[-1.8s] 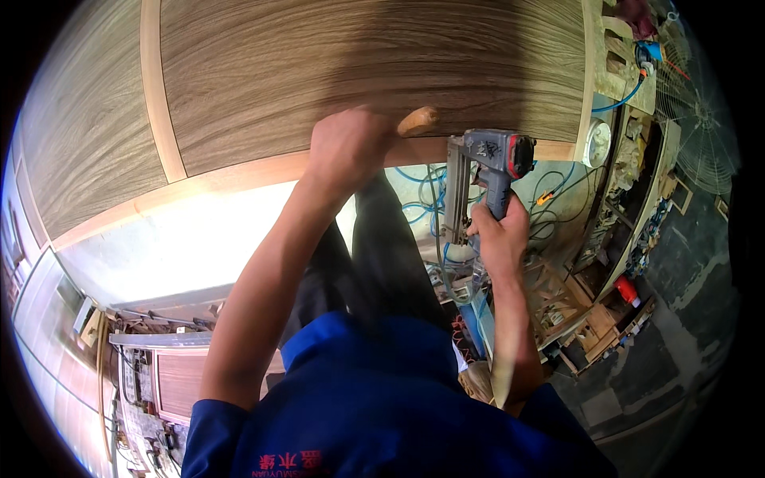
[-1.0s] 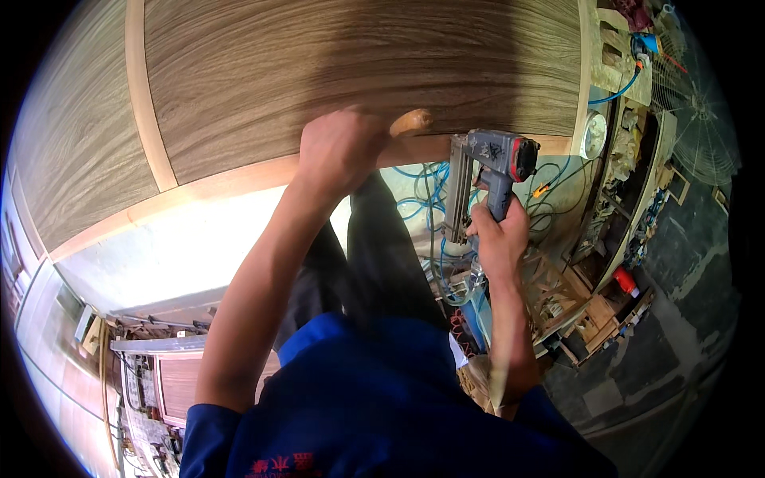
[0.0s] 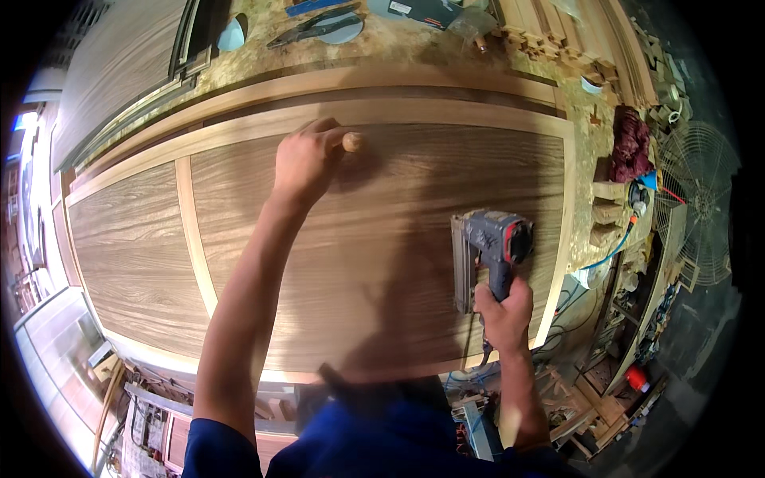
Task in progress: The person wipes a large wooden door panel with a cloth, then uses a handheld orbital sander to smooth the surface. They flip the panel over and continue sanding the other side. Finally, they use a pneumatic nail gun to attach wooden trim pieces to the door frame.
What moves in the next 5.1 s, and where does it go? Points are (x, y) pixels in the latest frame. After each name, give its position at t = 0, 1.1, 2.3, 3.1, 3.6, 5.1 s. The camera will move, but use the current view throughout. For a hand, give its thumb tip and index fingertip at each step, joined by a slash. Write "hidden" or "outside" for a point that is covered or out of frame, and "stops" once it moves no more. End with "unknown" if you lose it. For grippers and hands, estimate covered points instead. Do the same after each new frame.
gray and red pneumatic nail gun: (490, 255) (452, 150) (474, 190) (459, 263) (463, 288) (301, 287)
putty knife with wooden handle: (342, 143) (366, 100) (362, 117) (341, 202) (340, 188) (199, 380)
left hand: (348, 139)/(352, 135) (369, 124)/(362, 105) (362, 145)/(360, 131) (409, 323)/(419, 302) (349, 194)/(321, 190) (208, 370)/(200, 351)
right hand: (479, 285)/(484, 288) (446, 187)/(449, 172) (464, 227)/(469, 219) (463, 289)/(439, 260) (450, 313)/(483, 269) (218, 369)/(219, 367)

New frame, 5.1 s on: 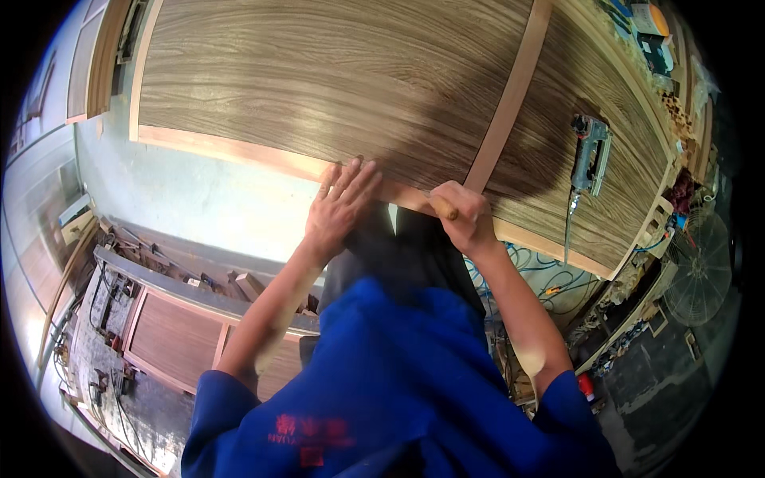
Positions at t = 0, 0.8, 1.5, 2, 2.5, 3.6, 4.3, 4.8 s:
putty knife with wooden handle: (440, 206) (436, 208) (255, 85) (158, 13) (149, 16) (144, 130) (347, 165) (388, 175)
left hand: (364, 208)/(378, 175) (364, 214)/(376, 176) (171, 159)/(152, 155) (167, 129)/(159, 122) (168, 135)/(161, 127) (162, 123)/(158, 114) (158, 117)/(158, 119) (150, 114)/(154, 121)
right hand: (439, 201)/(438, 199) (432, 201)/(431, 201) (271, 101)/(277, 98) (173, 14)/(175, 13) (165, 22)/(167, 21) (172, 129)/(167, 126) (359, 166)/(360, 161) (381, 182)/(381, 180)

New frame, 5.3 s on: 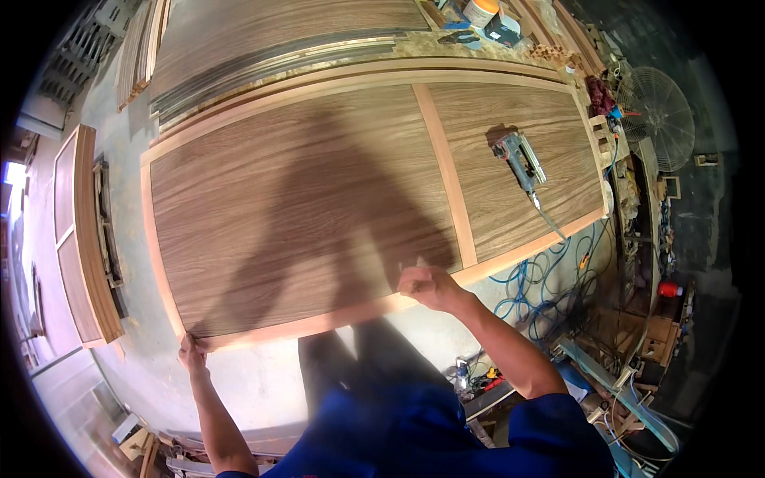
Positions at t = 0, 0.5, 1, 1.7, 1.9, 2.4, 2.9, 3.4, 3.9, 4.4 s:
putty knife with wooden handle: (411, 281) (366, 286) (189, 204) (173, 174) (188, 226) (223, 324) (234, 296) (212, 204) (409, 163) (439, 130)
left hand: (186, 331)/(190, 336) (195, 339)/(199, 339) (181, 246)/(176, 248) (181, 252)/(172, 252) (179, 250)/(173, 252) (169, 221)/(176, 231) (176, 257)/(177, 259) (188, 277)/(183, 274) (279, 157)/(276, 127) (290, 136)/(272, 114)
right hand: (405, 289)/(405, 288) (357, 300)/(352, 298) (183, 210)/(181, 203) (170, 178)/(169, 174) (184, 231)/(182, 227) (221, 327)/(217, 325) (231, 309)/(232, 303) (206, 212)/(208, 209) (398, 164)/(399, 169) (428, 131)/(434, 134)

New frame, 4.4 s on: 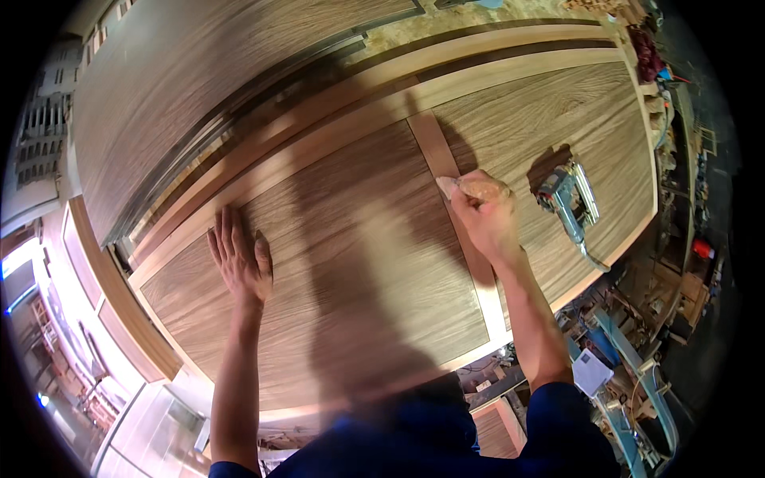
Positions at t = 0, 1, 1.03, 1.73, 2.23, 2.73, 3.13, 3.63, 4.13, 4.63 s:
gray and red pneumatic nail gun: (568, 202) (568, 202) (568, 202) (568, 202) (568, 202) (568, 202) (568, 202) (568, 202) (570, 194) (475, 280)
putty knife with wooden handle: (469, 188) (469, 196) (470, 199) (307, 327) (178, 322) (171, 332) (185, 340) (315, 325) (308, 319) (306, 337)
left hand: (263, 237)/(231, 207) (262, 237)/(232, 207) (261, 237)/(232, 207) (272, 266)/(249, 236) (194, 327)/(192, 318) (196, 330)/(192, 321) (197, 329)/(193, 320) (186, 334)/(177, 328) (310, 333)/(289, 318) (311, 352)/(308, 346)
right hand: (452, 190)/(461, 197) (455, 191)/(462, 188) (454, 195)/(461, 191) (294, 325)/(289, 318) (176, 325)/(174, 317) (169, 329)/(163, 323) (183, 339)/(179, 330) (310, 329)/(319, 327) (561, 221)/(573, 204) (471, 311)/(482, 291)

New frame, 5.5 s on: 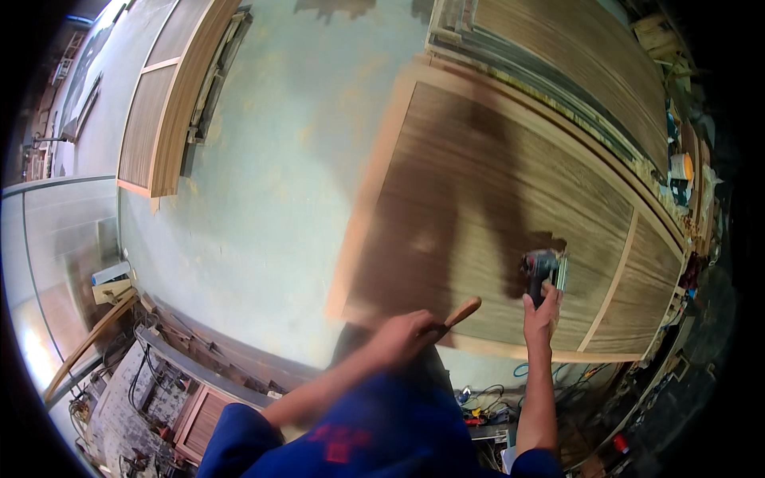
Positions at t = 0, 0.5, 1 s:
putty knife with wooden handle: (452, 320) (472, 350) (500, 212)
left hand: (435, 339)/(437, 331) (411, 354)/(418, 344) (381, 202)/(364, 182)
right hand: (522, 303)/(537, 291) (457, 357)/(462, 354) (475, 212)/(479, 211)

